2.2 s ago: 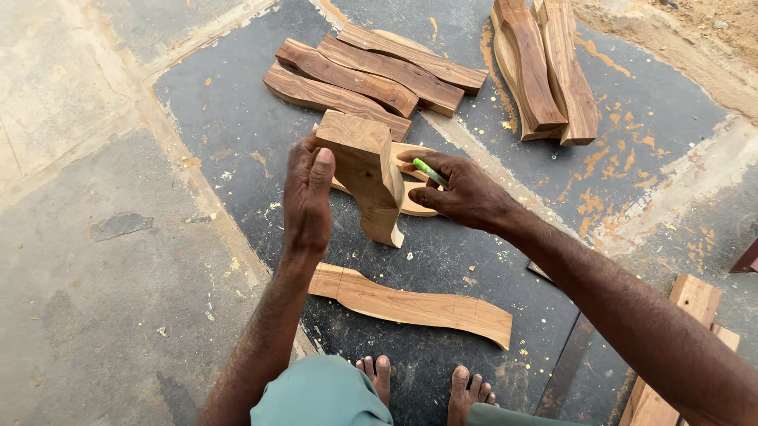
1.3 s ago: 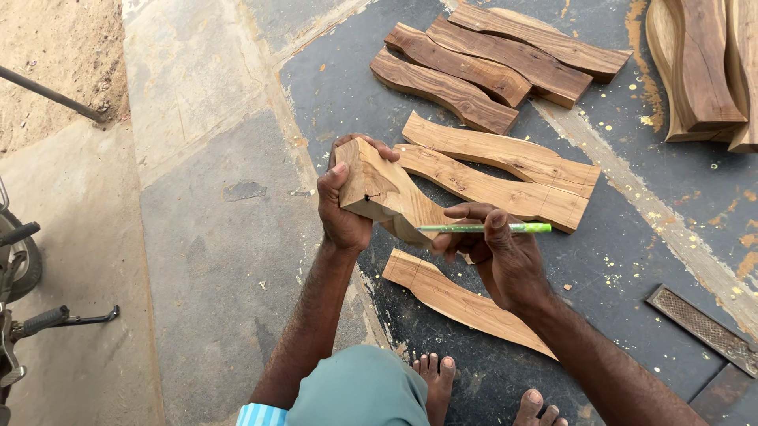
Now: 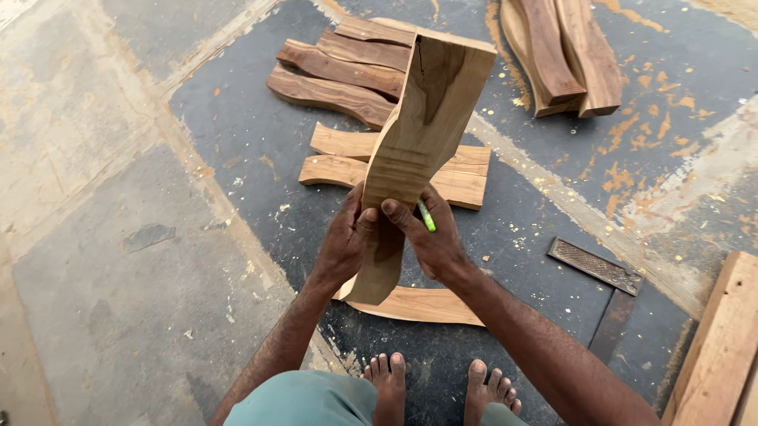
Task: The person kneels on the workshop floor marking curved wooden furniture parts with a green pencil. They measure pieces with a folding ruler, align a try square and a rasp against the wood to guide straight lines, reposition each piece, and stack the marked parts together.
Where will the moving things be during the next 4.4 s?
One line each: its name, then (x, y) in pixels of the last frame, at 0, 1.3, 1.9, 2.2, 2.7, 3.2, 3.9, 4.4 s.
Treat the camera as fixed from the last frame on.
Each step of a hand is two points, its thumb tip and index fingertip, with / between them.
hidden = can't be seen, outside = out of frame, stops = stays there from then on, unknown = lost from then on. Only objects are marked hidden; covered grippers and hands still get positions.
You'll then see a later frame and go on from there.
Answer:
green pencil: (425, 214) (608, 281) (564, 281) (537, 305) (552, 308) (523, 281) stops
metal try square: (616, 296) (555, 250) (476, 237) (492, 259) (510, 249) (521, 255) (520, 252) (519, 246)
curved light wooden leg: (409, 160) (405, 247) stops
left hand: (370, 210)/(373, 184) (472, 234)/(466, 182) (472, 303)/(486, 261) (483, 333)/(491, 296) (494, 318)/(497, 284) (490, 334)/(494, 299) stops
right hand: (388, 209)/(385, 188) (561, 290)/(586, 267) (535, 268)/(538, 259) (510, 307)/(511, 292) (524, 298)/(530, 291) (513, 274)/(504, 270) (501, 279)/(500, 273) (502, 275)/(501, 271)

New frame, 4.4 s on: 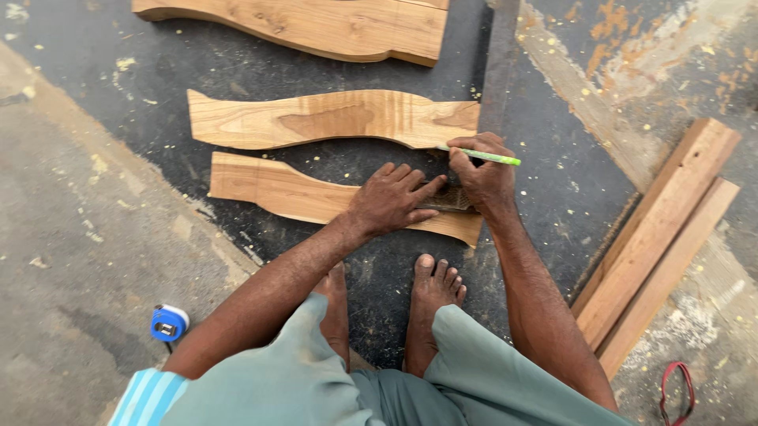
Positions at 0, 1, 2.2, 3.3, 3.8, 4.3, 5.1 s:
green pencil: (480, 155) (514, 159) (519, 183) (512, 176) (555, 147) (481, 112) (489, 67)
metal try square: (491, 118) (492, 129) (485, 132) (474, 113) (478, 111) (481, 101) (480, 117)
left hand: (435, 218)/(441, 179) (442, 217)/(447, 177) (437, 209)/(438, 167) (423, 196)/(449, 158) (428, 198)/(452, 157) (427, 193)/(456, 152) (428, 199)/(455, 154)
right hand: (453, 152)/(452, 147) (486, 157)/(481, 150) (488, 173)/(498, 152) (482, 159)/(489, 144) (518, 136)/(512, 135) (462, 142)/(476, 141) (479, 76)/(477, 82)

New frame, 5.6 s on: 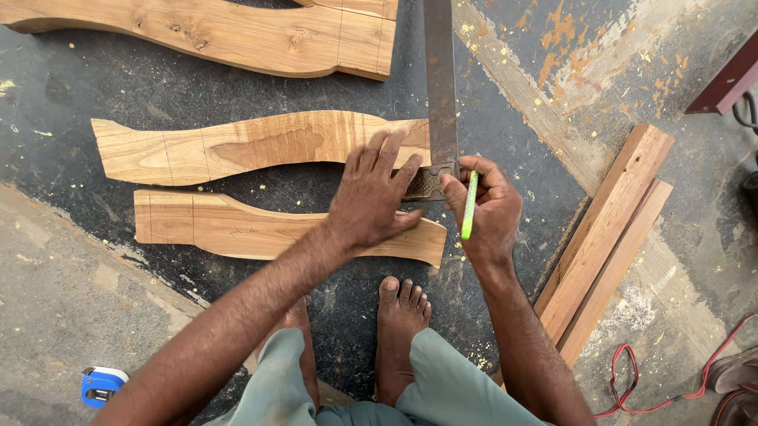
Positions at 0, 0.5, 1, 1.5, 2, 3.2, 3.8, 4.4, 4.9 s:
green pencil: (470, 204) (428, 230) (441, 191) (437, 192) (444, 191) (445, 188) (446, 185) (446, 185) (454, 124)
metal try square: (443, 124) (360, 143) (369, 137) (369, 133) (371, 132) (371, 131) (371, 123) (372, 121) (374, 115)
left hand: (427, 216)/(419, 157) (371, 190)/(379, 187) (374, 173)/(386, 178) (376, 170)/(385, 179) (379, 170)/(388, 183) (379, 169)/(387, 180) (388, 201)/(382, 144) stops
right hand: (444, 180)/(456, 166) (418, 214)/(408, 193) (429, 204)/(427, 163) (422, 203)/(409, 175) (426, 200)/(411, 172) (425, 198)/(413, 172) (425, 198)/(414, 167) (428, 197)/(416, 168) (428, 120)/(423, 116)

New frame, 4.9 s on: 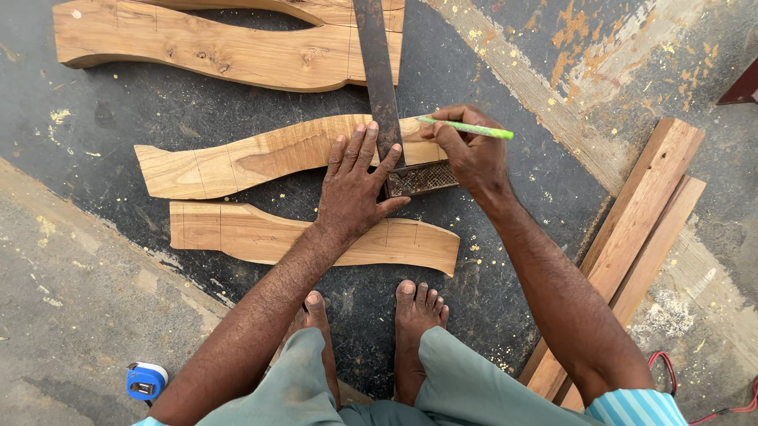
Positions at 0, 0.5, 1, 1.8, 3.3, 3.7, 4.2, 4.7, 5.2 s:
green pencil: (465, 128) (445, 166) (456, 114) (556, 202) (470, 252) (479, 240) (456, 236) (409, 253) (490, 218)
metal try square: (387, 122) (389, 122) (389, 113) (530, 139) (521, 148) stops
curved light wooden leg: (294, 146) (294, 146) (294, 146) (298, 143) (298, 167) stops
curved light wooden leg: (296, 238) (296, 238) (296, 238) (296, 238) (317, 243) (295, 228) (295, 229) (256, 186) (285, 206)
left hand: (409, 204)/(398, 147) (411, 203)/(401, 147) (411, 202)/(402, 145) (305, 170)/(294, 118) (185, 204)/(180, 217) (135, 229)/(120, 208) (55, 205)/(109, 200) (208, 197)/(238, 144) (295, 202)/(323, 164)
right hand: (439, 125)/(435, 121) (421, 163)/(417, 150) (432, 105)/(429, 98) (523, 211)/(545, 185) (444, 268)/(464, 228) (454, 249)/(476, 217) (423, 274)/(447, 216) (370, 283)/(398, 236) (452, 236)/(474, 185)

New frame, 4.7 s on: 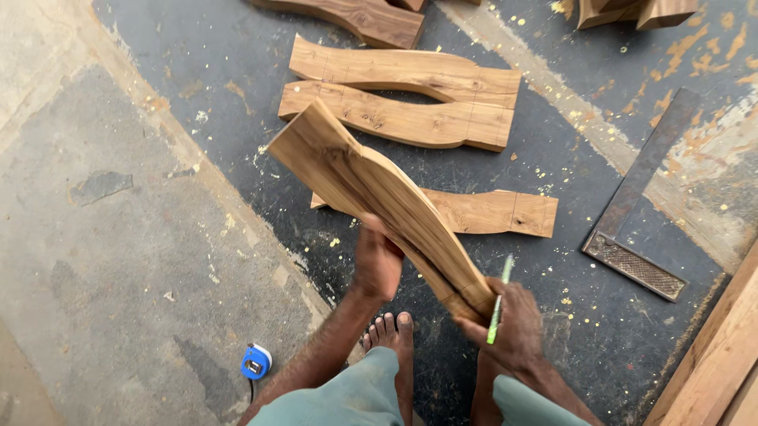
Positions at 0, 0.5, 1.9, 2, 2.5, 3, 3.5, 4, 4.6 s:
green pencil: (499, 301) (588, 265) (562, 308) (559, 315) (550, 313) (547, 314) (593, 320) (586, 319) (633, 291)
curved light wooden leg: (391, 207) (412, 221) (397, 264) (393, 268) (390, 270) (391, 270) (387, 272) stops
left hand: (360, 208)/(379, 179) (410, 230)/(439, 200) (468, 299)/(465, 256) (460, 302)/(463, 263) (461, 309)/(464, 269) (460, 309)/(463, 270) (456, 313)/(458, 274) (453, 313)/(456, 275) (444, 310)/(452, 277)
right hand: (458, 323)/(488, 284) (549, 274)/(571, 235) (531, 293)/(528, 293) (530, 295)/(528, 285) (510, 290)/(513, 284) (508, 291)/(511, 285) (547, 296)/(545, 292) (543, 295)/(544, 292) (607, 285)/(633, 261)

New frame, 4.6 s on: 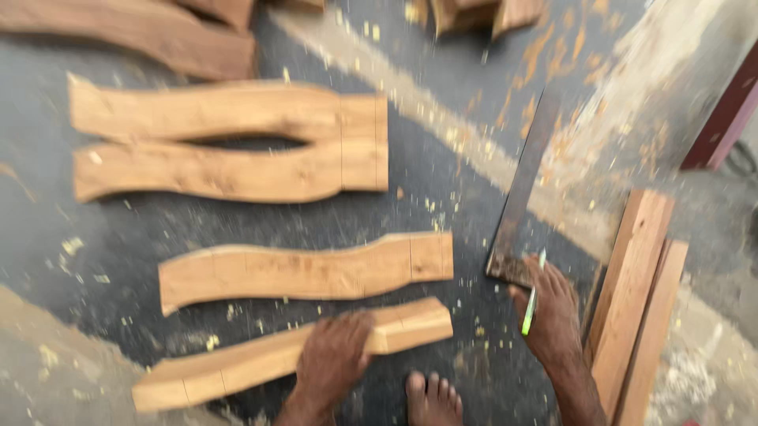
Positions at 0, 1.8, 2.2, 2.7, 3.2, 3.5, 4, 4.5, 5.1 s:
green pencil: (533, 293) hidden (484, 392) (487, 389) (488, 390) (488, 389) (490, 389) (478, 350) (472, 357)
metal try square: (514, 219) (475, 279) (459, 328) (460, 330) (457, 327) (456, 326) (457, 326) (458, 322) (457, 316)
curved light wooden leg: (291, 351) (300, 314) (291, 345) stops
left hand: (365, 356)/(366, 319) (407, 334)/(439, 267) (401, 339)/(413, 288) (401, 333)/(407, 289) (403, 333)/(405, 288) stops
right hand: (511, 292)/(528, 263) (462, 318)/(476, 313) (451, 366)/(468, 347) (454, 365)/(474, 340) (454, 366)/(474, 342) (454, 366)/(476, 341) (466, 362)/(479, 339) (454, 328)/(454, 313) (450, 335)/(452, 317)

